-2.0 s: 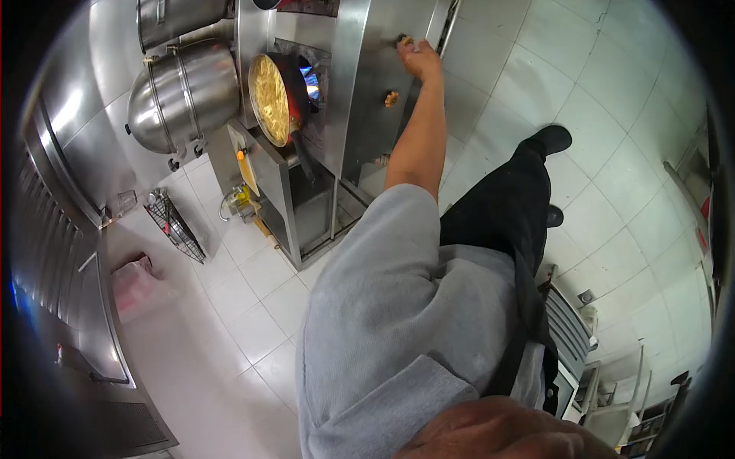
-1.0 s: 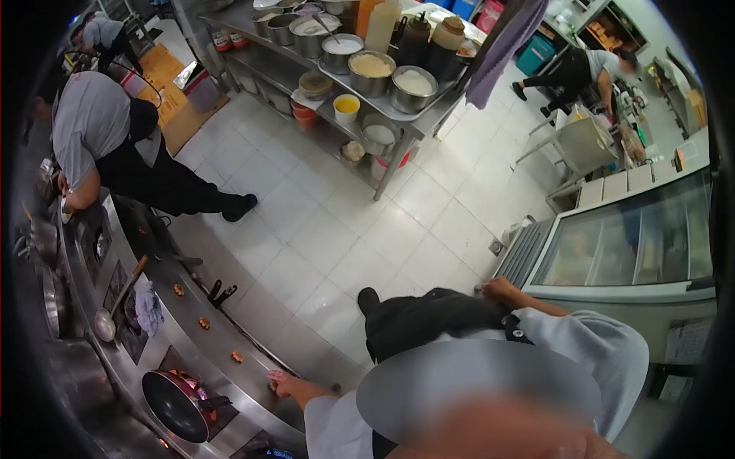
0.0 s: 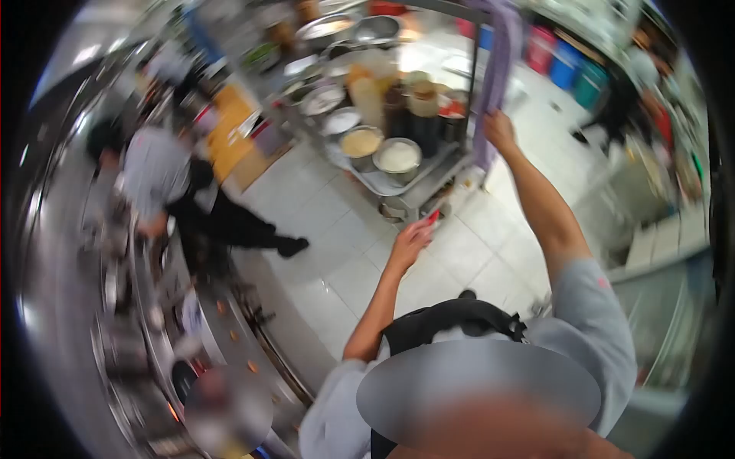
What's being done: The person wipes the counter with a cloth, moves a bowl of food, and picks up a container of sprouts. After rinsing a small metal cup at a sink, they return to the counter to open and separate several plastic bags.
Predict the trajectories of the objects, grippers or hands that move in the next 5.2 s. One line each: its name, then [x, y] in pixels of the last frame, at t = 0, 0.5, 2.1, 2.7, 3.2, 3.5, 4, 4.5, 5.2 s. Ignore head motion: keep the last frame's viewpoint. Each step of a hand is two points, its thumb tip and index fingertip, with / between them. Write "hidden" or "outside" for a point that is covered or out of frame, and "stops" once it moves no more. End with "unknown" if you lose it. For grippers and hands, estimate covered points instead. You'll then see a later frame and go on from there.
purple towel: [496, 80] [542, 66] [486, 85] stops
small orange and white bowl: hidden hidden hidden hidden hidden hidden [425, 90] [456, 124] hidden
left hand: [430, 233]/[431, 224] [585, 135]/[586, 133] [522, 51]/[521, 56] [463, 74]/[463, 76] [429, 101]/[430, 102] [428, 97]/[431, 99] [435, 88]/[434, 91] [463, 122]/[463, 123] [429, 97]/[432, 102]
right hand: [483, 117]/[486, 118] [588, 54]/[572, 47] [566, 121]/[569, 122] [495, 60]/[497, 63] [443, 42]/[444, 45] [438, 72]/[439, 74] [458, 89]/[460, 92] [476, 93]/[476, 95] [475, 88]/[476, 90]

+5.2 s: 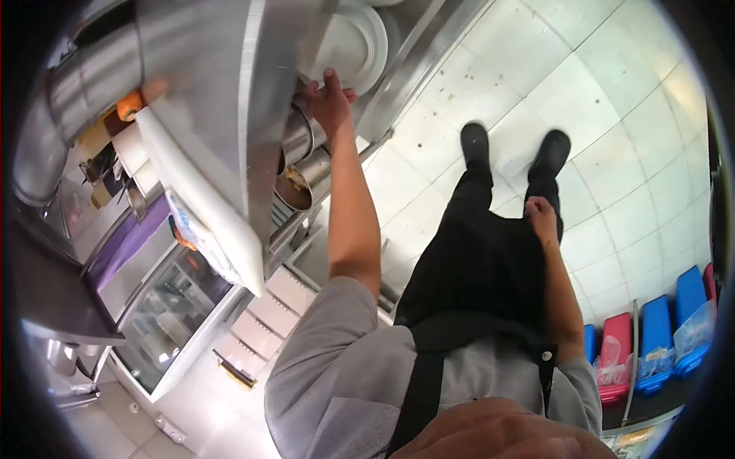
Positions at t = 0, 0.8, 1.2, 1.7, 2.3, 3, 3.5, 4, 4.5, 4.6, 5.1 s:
white plate: [345, 48] [415, 118] [656, 331] hidden hidden hidden hidden hidden hidden hidden hidden
left hand: [332, 74]/[333, 81] [383, 142]/[370, 134] [652, 316]/[694, 131] unknown
right hand: [530, 203]/[530, 202] [555, 188]/[549, 180] unknown

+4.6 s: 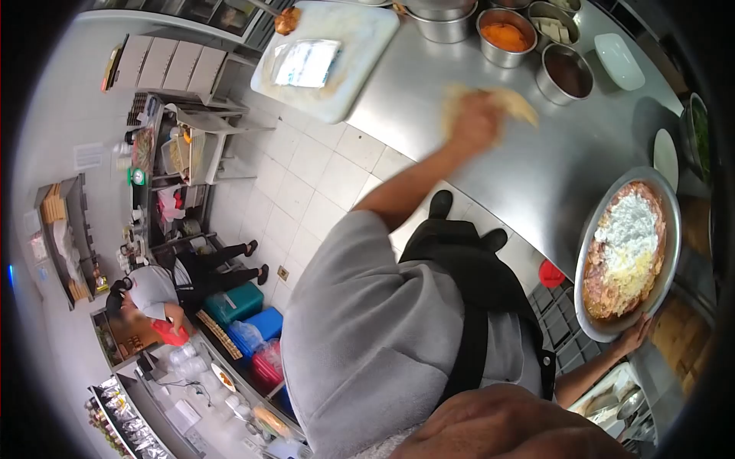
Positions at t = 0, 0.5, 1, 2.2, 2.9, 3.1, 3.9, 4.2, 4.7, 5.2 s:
yellow cloth: [488, 109] [444, 106] stops
large steel bowl of minced meat: [626, 252] [627, 255] [623, 251] [626, 262] [634, 281] [634, 283] [631, 278] [629, 267] [634, 281] [623, 263]
left hand: [497, 110]/[500, 106] [396, 74]/[388, 59] [312, 43]/[316, 39] unknown
right hand: [646, 315]/[648, 313] [626, 329]/[629, 329] [627, 329]/[628, 326] [637, 324]/[640, 318] [637, 332]/[638, 325] [637, 332]/[637, 327] [635, 325]/[633, 318] [636, 314]/[636, 311] [636, 331]/[636, 326] [639, 316]/[639, 308]

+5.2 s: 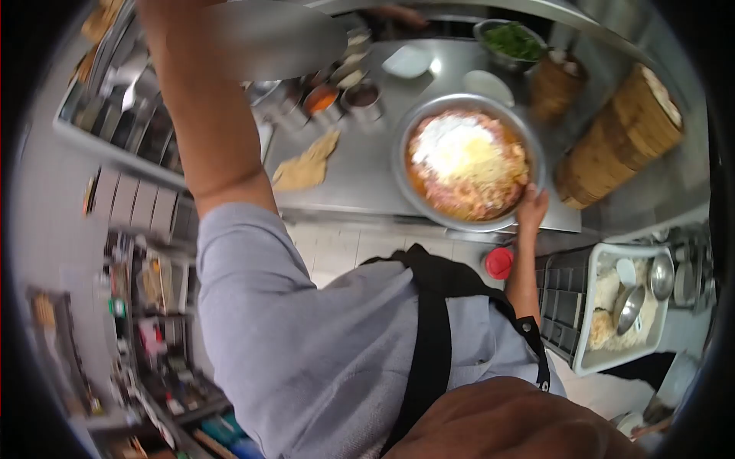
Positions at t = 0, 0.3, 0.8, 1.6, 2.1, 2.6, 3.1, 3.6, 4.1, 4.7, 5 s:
yellow cloth: [305, 164] [305, 164] [320, 159] [379, 173] stops
clear round plastic container: [283, 84] [253, 166] [264, 160] [285, 151] stops
left hand: outside [233, 180]/[237, 177] [248, 175]/[251, 170] [218, 172]/[222, 171] [223, 163]/[226, 158] [228, 169]/[230, 159] [230, 172]/[231, 161] [225, 169]/[227, 165] [226, 169]/[229, 163] [228, 169]/[232, 164] [231, 169]/[236, 160]
right hand: [531, 182]/[538, 184] [514, 187]/[523, 173] [316, 169]/[314, 160] [237, 186]/[239, 183] [225, 170]/[230, 164] [232, 179]/[235, 174] [233, 181]/[234, 174] [216, 178]/[217, 155] [226, 175]/[230, 153] [218, 178]/[223, 150] [215, 172]/[223, 145]

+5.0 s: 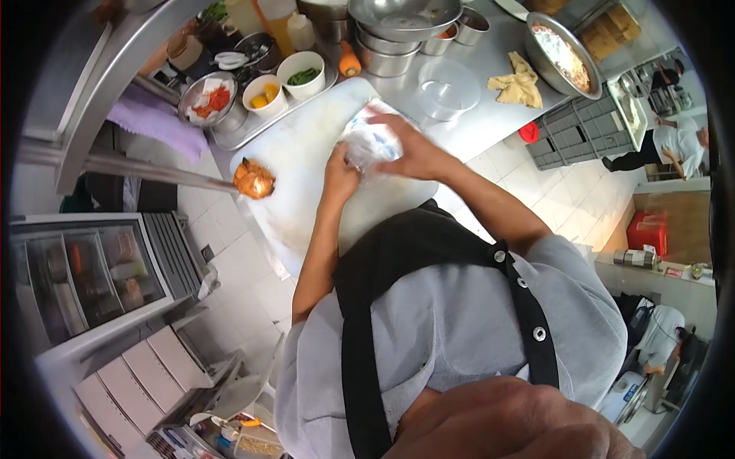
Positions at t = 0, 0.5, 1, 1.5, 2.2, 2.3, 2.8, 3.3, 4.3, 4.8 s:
clear round plastic container: [447, 90] [681, 131] [465, 91] [445, 94] stops
packet of plastic bags: [373, 137] [375, 144] [378, 140] [372, 138] [349, 168] stops
clear plastic bag with blue print: hidden hidden hidden hidden [346, 150] [354, 158] [408, 145] [422, 133] [473, 122] [486, 116]
left hand: [352, 165]/[352, 144] [355, 162]/[352, 148] [357, 164]/[351, 151] [337, 167]/[337, 164] [296, 170]/[296, 171] [300, 173]/[301, 176] [400, 158]/[392, 137] [410, 144]/[406, 129] [441, 112]/[443, 101] [473, 126]/[468, 119]
right hand: [385, 164]/[381, 105] [649, 125]/[649, 126] [470, 112]/[484, 99] [360, 173]/[343, 147] [391, 136]/[384, 129] [403, 137]/[396, 132] [429, 136]/[421, 135] [429, 133]/[425, 133] [486, 133]/[491, 132] [500, 98]/[507, 107]

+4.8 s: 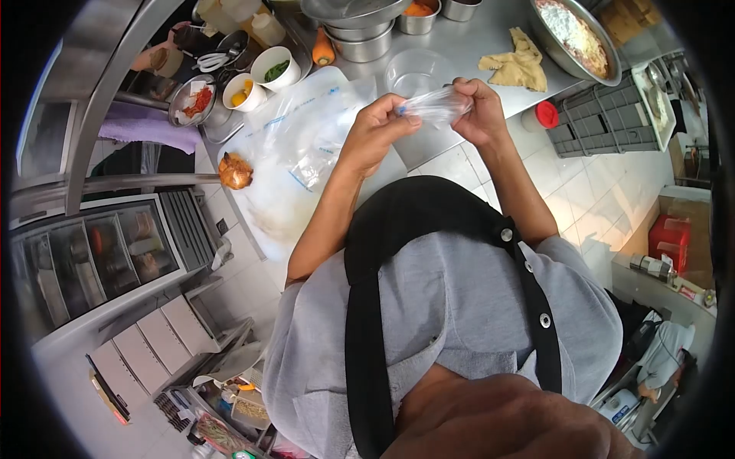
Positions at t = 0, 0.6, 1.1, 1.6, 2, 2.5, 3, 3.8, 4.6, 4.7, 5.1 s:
clear plastic bag with blue print: [432, 107] [424, 93] [425, 76] hidden hidden hidden [423, 74] stops
clear plastic bag with blue print: [301, 115] [301, 115] [293, 117] [362, 92] [372, 102] [362, 102] [377, 110] [392, 102] [420, 83] stops
clear plastic bag with blue print: hidden hidden hidden hidden hidden hidden hidden [315, 93] [330, 92] [339, 88] [354, 110]
left hand: [417, 120]/[414, 111] [398, 100]/[397, 96] [338, 98]/[324, 85] [381, 112]/[369, 95] [344, 100]/[342, 94] [366, 114]/[346, 98] [359, 109]/[359, 104] [370, 112]/[372, 99] [347, 90]/[341, 86] [345, 87]/[342, 84] [378, 102]/[367, 77]
right hand: [462, 83]/[471, 93] [448, 82]/[433, 74] [440, 55]/[442, 50] [383, 82]/[381, 84] [401, 83]/[391, 84] [393, 84]/[384, 90] [410, 107]/[415, 110] [433, 71]/[434, 80] [414, 76]/[412, 66] [393, 93]/[396, 80] [384, 92]/[377, 99]

